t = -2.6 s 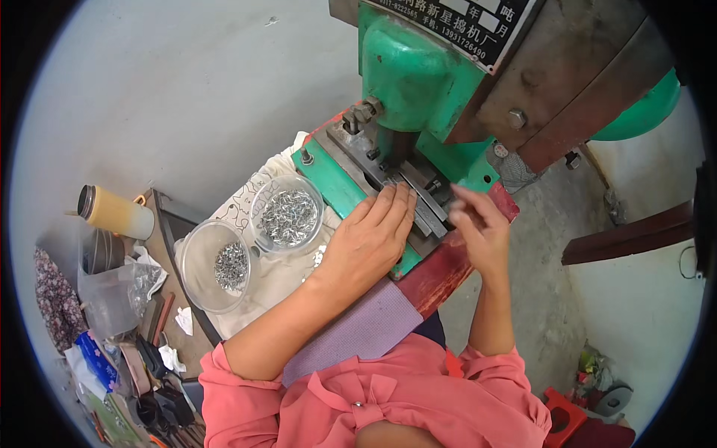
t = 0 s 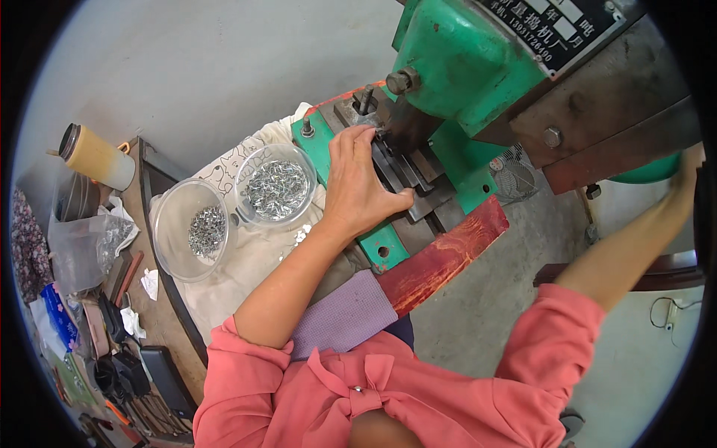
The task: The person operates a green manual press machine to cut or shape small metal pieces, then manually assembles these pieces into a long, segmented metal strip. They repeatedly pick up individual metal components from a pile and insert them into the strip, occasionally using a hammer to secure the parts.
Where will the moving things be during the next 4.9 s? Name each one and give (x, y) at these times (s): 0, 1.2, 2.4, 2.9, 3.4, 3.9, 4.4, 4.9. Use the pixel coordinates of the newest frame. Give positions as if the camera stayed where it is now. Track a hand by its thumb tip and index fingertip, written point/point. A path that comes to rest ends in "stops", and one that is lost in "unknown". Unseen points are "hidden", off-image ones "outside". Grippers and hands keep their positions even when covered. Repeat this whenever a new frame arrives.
grooved dark metal strip: hidden hidden hidden hidden hidden (416, 213) (451, 285) (261, 227)
plain dark metal strip: hidden hidden hidden hidden hidden (419, 210) (454, 284) (263, 217)
green press handwheel: (648, 162) (655, 165) (652, 151) (664, 151) stops
steel die holder block: (408, 176) (413, 175) (422, 207) stops
left hand: (400, 189)/(373, 127) (405, 187)/(375, 127) (411, 244)/(392, 178) (414, 250)/(393, 168) (416, 249)/(400, 168) (398, 233)/(400, 171) (418, 255)/(423, 241) (232, 244)/(240, 221)

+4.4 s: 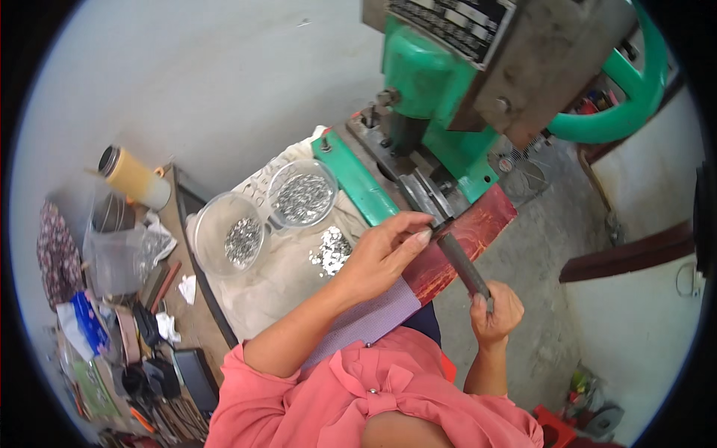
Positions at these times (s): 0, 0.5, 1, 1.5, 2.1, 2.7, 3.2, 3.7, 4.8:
grooved dark metal strip: (460, 263) (288, 224) (215, 192) (309, 282) (345, 321) (338, 318) stops
plain dark metal strip: (463, 262) (280, 224) (259, 237) (392, 285) (381, 278) hidden hidden hidden (378, 278)
left hand: (425, 238)/(430, 228) (265, 240)/(270, 222) (217, 216)/(217, 201) (293, 292)/(309, 288) (330, 334)/(326, 320) (325, 280)/(319, 274) (324, 275)/(318, 265) (312, 291)/(310, 284) (302, 298)/(299, 293)
right hand: (467, 289)/(478, 285) (312, 214)/(313, 196) (287, 211)/(287, 197) (422, 263)/(424, 264) (399, 276)/(399, 268) (337, 280)/(340, 274) (343, 282)/(345, 278) (338, 287)/(337, 281) (342, 288)/(341, 283)

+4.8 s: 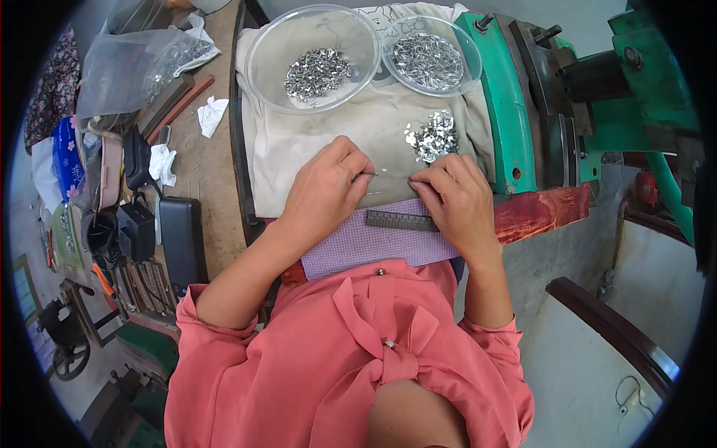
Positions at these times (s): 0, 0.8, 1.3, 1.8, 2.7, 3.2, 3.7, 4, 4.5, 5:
grooved dark metal strip: (404, 222) (404, 222) (404, 222) (404, 222) (393, 228) (390, 228) (388, 227) (402, 227) stops
left hand: (363, 176)/(363, 168) (364, 183)/(370, 173) (365, 186)/(365, 179) (363, 219)/(364, 210) (369, 241)/(368, 219) (365, 244)/(367, 221) (367, 242)/(368, 219) (370, 242)/(368, 220) (367, 235)/(367, 223) (370, 235)/(367, 225)
right hand: (418, 186)/(422, 180) (418, 188)/(420, 181) (417, 189)/(425, 184) (387, 221)/(396, 213) (397, 216)/(400, 208) (393, 215)/(392, 209) (391, 216)/(393, 209) (416, 169)/(422, 161) (469, 31)/(474, 22) (405, 180)/(397, 174)

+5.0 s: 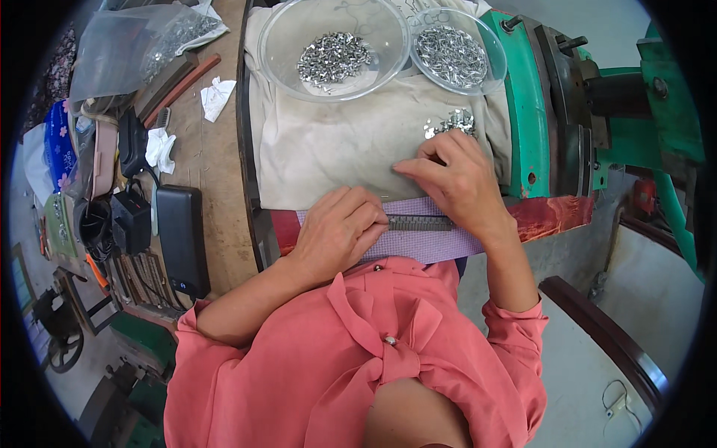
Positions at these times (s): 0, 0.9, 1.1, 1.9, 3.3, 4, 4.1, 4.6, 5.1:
left hand: (379, 230)/(378, 220) (367, 200)/(366, 192) (354, 183)/(353, 175) (350, 192)/(354, 180) (355, 186)/(353, 177) (384, 225)/(382, 217) (382, 230)/(383, 219) (372, 233)/(372, 218) (370, 231)/(373, 218)
right hand: (419, 175)/(412, 169) (407, 190)/(411, 182) (399, 223)/(401, 215) (391, 203)/(392, 198) (393, 202)/(397, 195) (480, 68)/(484, 61) (477, 49)/(478, 42) (411, 211)/(411, 205) (404, 212)/(404, 209)

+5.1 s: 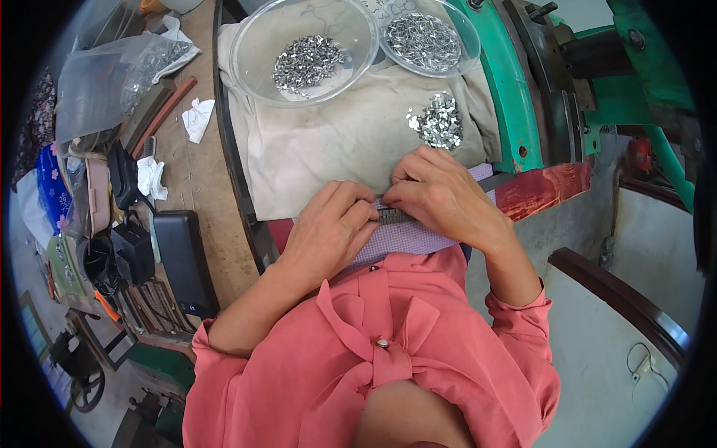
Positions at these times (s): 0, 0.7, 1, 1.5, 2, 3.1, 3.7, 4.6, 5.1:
left hand: (368, 229)/(369, 215) (369, 226)/(373, 206) (366, 223)/(372, 202) (369, 221)/(371, 201) (389, 144)/(415, 110) (372, 168)/(371, 160) stops
right hand: (399, 205)/(399, 202) (425, 193)/(425, 179) (428, 155)/(432, 147) (408, 166)/(413, 162) (423, 181)/(428, 176) (412, 206)/(417, 198) (397, 159)/(401, 151) (394, 157)/(399, 147) (400, 152)/(407, 146)

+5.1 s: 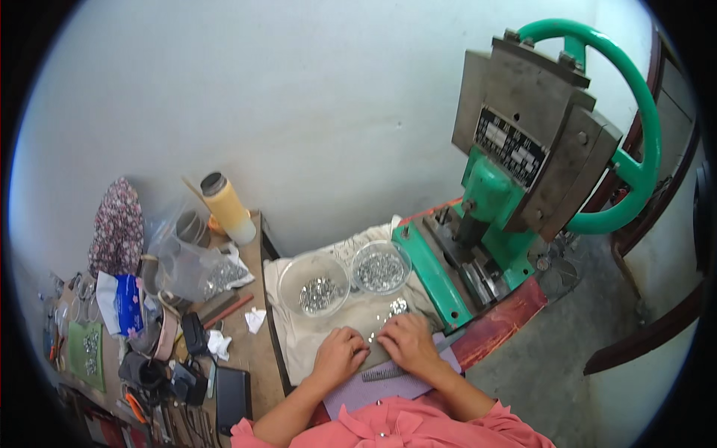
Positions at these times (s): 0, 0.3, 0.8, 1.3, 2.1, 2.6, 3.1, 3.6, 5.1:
left hand: (369, 354)/(365, 350) (367, 355)/(366, 351) (365, 353)/(363, 349) (361, 365)/(359, 359) (375, 383)/(374, 375) (376, 388)/(373, 373) (382, 386)/(380, 375) (380, 383)/(379, 375) (393, 385)/(388, 373)
right hand: (384, 342)/(387, 337) (409, 361)/(412, 356) (399, 376)/(400, 371) (384, 345)/(384, 339) (400, 372)/(401, 366) (382, 339)/(383, 333) (382, 346)/(383, 340) (390, 354)/(392, 348) (408, 364)/(407, 357)

